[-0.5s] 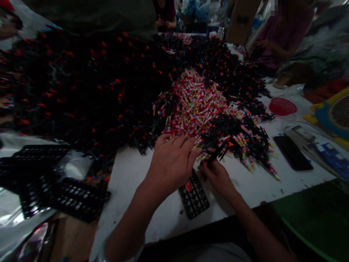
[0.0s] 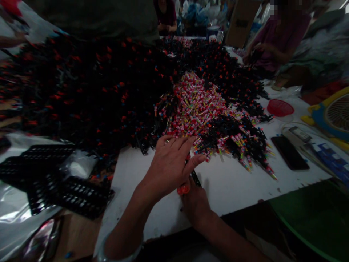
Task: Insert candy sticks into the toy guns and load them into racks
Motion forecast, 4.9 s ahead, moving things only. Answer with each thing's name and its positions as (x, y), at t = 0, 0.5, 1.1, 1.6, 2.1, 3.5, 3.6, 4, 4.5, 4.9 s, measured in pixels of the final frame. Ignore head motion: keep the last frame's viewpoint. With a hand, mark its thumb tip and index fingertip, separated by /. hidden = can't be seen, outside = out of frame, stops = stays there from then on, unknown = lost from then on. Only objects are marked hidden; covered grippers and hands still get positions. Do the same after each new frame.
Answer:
black perforated rack: (192, 182) (191, 187) (185, 192) (189, 183) (190, 186) (190, 185) (189, 186) (189, 184) (185, 185) (190, 177)
black toy gun with candy stick: hidden (220, 140) (201, 179) hidden hidden hidden hidden hidden hidden hidden
black toy gun with candy stick: hidden hidden hidden (220, 141) (202, 151) hidden hidden hidden hidden hidden
black toy gun with candy stick: hidden hidden hidden hidden hidden (199, 153) (199, 154) (207, 158) (194, 170) hidden
left hand: (204, 158)/(199, 140) (199, 148)/(196, 134) (198, 152)/(197, 137) (196, 145)/(195, 132) (195, 150)/(192, 133) (193, 147)/(191, 131) (193, 147)/(191, 130) (192, 148)/(192, 131) (196, 148)/(192, 131) (194, 146)/(190, 130)
right hand: (182, 190)/(177, 180) (220, 142)/(219, 141) (184, 188)/(184, 186) (217, 147)/(221, 144) (188, 163)/(187, 163) (188, 168)/(189, 166) (188, 168)/(188, 165) (190, 167)/(194, 166) (186, 171)/(183, 164) (228, 140)/(231, 136)

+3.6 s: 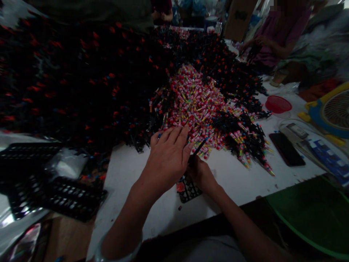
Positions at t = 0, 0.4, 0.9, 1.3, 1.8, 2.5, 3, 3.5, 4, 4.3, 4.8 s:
black perforated rack: (188, 186) (187, 183) (184, 186) (189, 177) (192, 178) (190, 176) (188, 182) (188, 185) (182, 191) (182, 187) (189, 187)
black toy gun with candy stick: (197, 151) (205, 155) (192, 167) hidden hidden hidden hidden hidden hidden hidden hidden
black toy gun with candy stick: hidden hidden hidden (232, 129) (207, 141) (195, 152) hidden hidden hidden hidden hidden
black toy gun with candy stick: hidden hidden hidden hidden hidden hidden (234, 134) (208, 148) (196, 174) (187, 187) hidden
left hand: (192, 145)/(189, 127) (191, 145)/(190, 127) (195, 146)/(190, 127) (193, 143)/(188, 126) (196, 146)/(194, 127) (197, 134)/(193, 127) (199, 141)/(194, 128) (196, 141)/(194, 130) stops
right hand: (186, 166)/(186, 163) (188, 164)/(192, 164) (183, 168)/(180, 162) (227, 137)/(230, 132) (198, 151)/(199, 150) (202, 144)/(198, 141) (229, 136)/(232, 133) (191, 159)/(195, 156) (181, 190)/(183, 185) (179, 194)/(176, 185) unknown

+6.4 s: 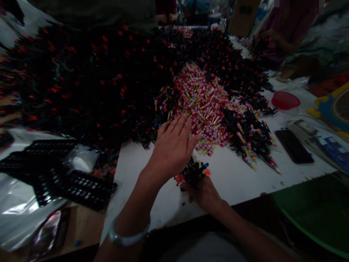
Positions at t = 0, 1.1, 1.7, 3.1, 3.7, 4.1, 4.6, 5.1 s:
black perforated rack: (185, 177) (191, 174) (185, 177) (188, 174) (186, 175) (189, 167) stops
black toy gun with candy stick: hidden hidden hidden (195, 150) (192, 163) hidden hidden hidden
black toy gun with candy stick: hidden hidden hidden hidden hidden hidden (243, 142) (202, 138)
left hand: (200, 138)/(193, 120) (200, 140)/(193, 123) (201, 138)/(193, 121) (195, 137)/(192, 120) (197, 137)/(192, 120) (194, 137)/(189, 119) (198, 134)/(185, 115) (195, 134)/(193, 118)
right hand: (183, 181)/(184, 183) (196, 161)/(196, 161) (183, 162)/(180, 158) (187, 161)/(193, 160) (186, 166)/(185, 163) (231, 137)/(226, 135) (237, 146)/(243, 142) (193, 147)/(194, 140)

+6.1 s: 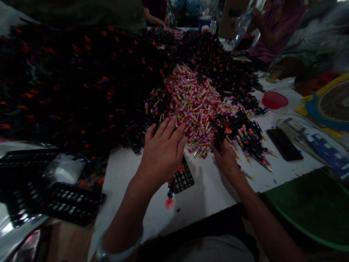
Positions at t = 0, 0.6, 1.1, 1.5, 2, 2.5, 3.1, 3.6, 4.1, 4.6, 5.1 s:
black perforated rack: (182, 175) (180, 177) (181, 178) (176, 182) (181, 177) (178, 185) (180, 182) (183, 186) (184, 184) (184, 183) (185, 181)
black toy gun with candy stick: hidden hidden (207, 146) (185, 169) hidden hidden hidden hidden hidden hidden hidden
black toy gun with candy stick: hidden hidden hidden hidden (225, 131) (197, 180) hidden hidden hidden hidden hidden
black toy gun with candy stick: (240, 169) (240, 169) (240, 169) (240, 169) (240, 169) (240, 169) (240, 169) (209, 165) (200, 164) hidden hidden
left hand: (185, 140)/(186, 126) (189, 141)/(190, 128) (189, 141)/(190, 128) (188, 140)/(188, 129) (186, 137)/(186, 123) (192, 150)/(193, 135) (191, 151)/(193, 135) (197, 157)/(196, 136) unknown
right hand: (211, 147)/(209, 144) (198, 154)/(193, 151) (195, 161)/(197, 161) (182, 176)/(178, 172) (228, 138)/(228, 136) (180, 190)/(182, 186) (215, 176)/(216, 167) (193, 177)/(194, 174) (184, 175)/(185, 177) (180, 183)/(176, 174) (232, 140)/(234, 137)

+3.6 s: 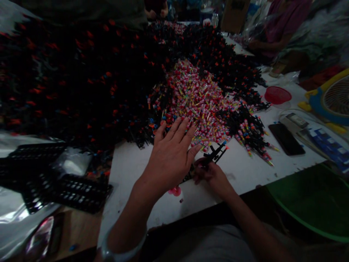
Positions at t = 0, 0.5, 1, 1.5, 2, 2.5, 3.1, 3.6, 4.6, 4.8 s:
black perforated rack: (187, 175) (187, 173) (187, 172) (188, 171) (187, 171) (185, 167) (182, 163) (185, 161) (185, 163) (184, 164)
black toy gun with candy stick: (212, 156) (201, 155) hidden hidden hidden hidden hidden hidden hidden hidden
black toy gun with candy stick: hidden hidden hidden (238, 125) (222, 144) (185, 174) hidden hidden hidden hidden
black toy gun with candy stick: hidden hidden hidden hidden hidden hidden (225, 114) (204, 133) hidden hidden
black toy gun with candy stick: hidden hidden hidden hidden hidden hidden hidden hidden (226, 125) (212, 140)
right hand: (195, 168)/(196, 166) (186, 167)/(188, 169) (183, 175)/(179, 166) (234, 134)/(236, 131) (208, 158)/(209, 155) (185, 178)/(181, 173) (232, 111)/(229, 110) (191, 146)/(194, 144) (223, 135)/(226, 135) (200, 149)/(201, 148)

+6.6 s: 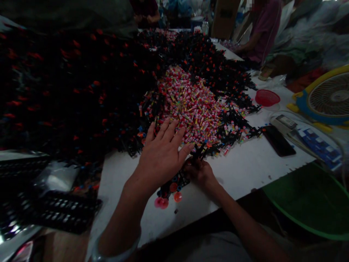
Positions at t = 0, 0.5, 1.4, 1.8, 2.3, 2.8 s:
black toy gun with candy stick: (197, 156) (185, 171) hidden hidden hidden hidden
black toy gun with candy stick: hidden hidden (214, 153) (209, 165) (200, 165) hidden
left hand: (191, 145)/(187, 129) (197, 151)/(189, 129) (195, 150)/(187, 130) (200, 154)/(191, 133) unknown
right hand: (185, 168)/(187, 165) (184, 172)/(180, 168) (206, 175)/(207, 175) (217, 178)/(218, 177) (187, 172)/(191, 170) (197, 168)/(198, 166)

